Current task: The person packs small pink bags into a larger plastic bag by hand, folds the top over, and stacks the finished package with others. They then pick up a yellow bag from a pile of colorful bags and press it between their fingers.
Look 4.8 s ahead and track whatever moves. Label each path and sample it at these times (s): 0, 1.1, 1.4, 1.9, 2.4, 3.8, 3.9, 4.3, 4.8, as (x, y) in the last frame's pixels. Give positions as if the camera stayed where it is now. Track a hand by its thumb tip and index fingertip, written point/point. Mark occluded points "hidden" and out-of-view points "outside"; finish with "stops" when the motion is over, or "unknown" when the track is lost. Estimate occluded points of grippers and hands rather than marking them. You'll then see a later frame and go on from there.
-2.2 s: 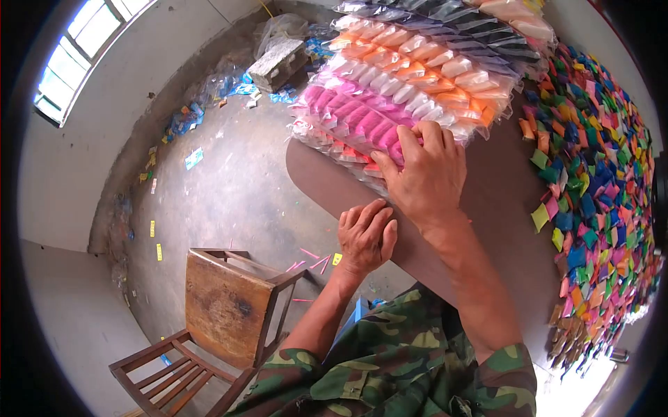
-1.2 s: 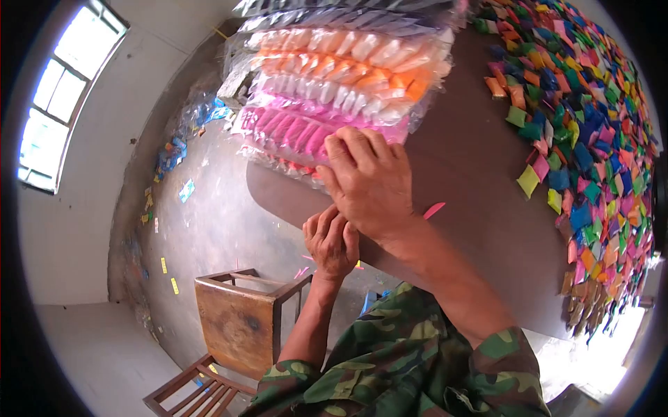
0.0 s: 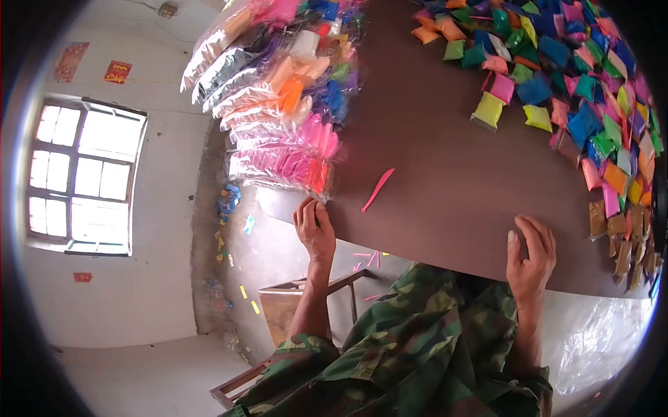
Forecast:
small yellow bag: (487, 111) (487, 111) (487, 111) (487, 111) (487, 111) (509, 119) (507, 120) (508, 119) (505, 128)
left hand: (319, 205)/(318, 201) (315, 204)/(308, 197) (317, 210)/(311, 203) (404, 212)/(398, 197) (500, 119)/(492, 97) (504, 106)/(504, 108) (500, 108)/(497, 112) (499, 93)/(498, 105) (504, 107)/(500, 111)
right hand: (515, 234)/(520, 220) (522, 242)/(528, 236) (525, 244)/(531, 238) (519, 240)/(524, 232) (525, 166)/(526, 161) (512, 116)/(516, 112) (513, 116)/(515, 111) (512, 113)/(506, 118) (516, 111)/(503, 118)

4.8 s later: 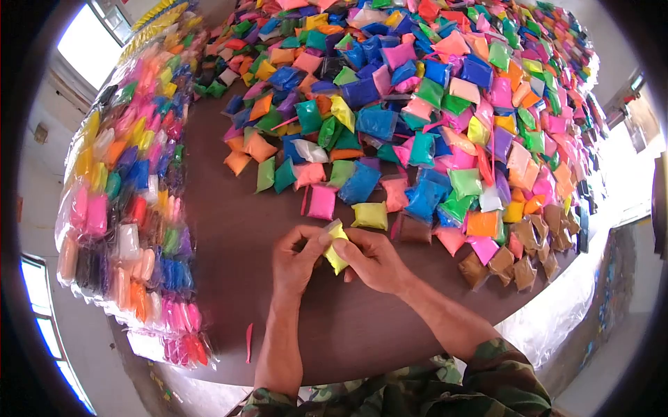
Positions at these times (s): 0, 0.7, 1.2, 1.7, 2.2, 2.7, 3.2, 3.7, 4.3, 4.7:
small yellow bag: (336, 248) (336, 239) (330, 243) (335, 236) (336, 231) (339, 242) (329, 239) (328, 252) (328, 263) (326, 257)
left hand: (324, 235)/(324, 236) (332, 241)/(328, 243) (323, 239)/(317, 251) (333, 244)/(323, 252) (335, 245)/(327, 246) (330, 240)/(332, 232) (331, 238)/(327, 228) (331, 243)/(328, 241) (321, 237)/(318, 252) (308, 228)/(314, 241)
right hand: (335, 244)/(327, 248) (347, 235)/(335, 235) (336, 244)/(332, 246) (341, 240)/(334, 242) (342, 239)/(336, 238) (339, 245)/(335, 243) (336, 249)/(334, 239) (335, 258)/(335, 249) (328, 264)/(335, 271) (330, 260)/(332, 264)

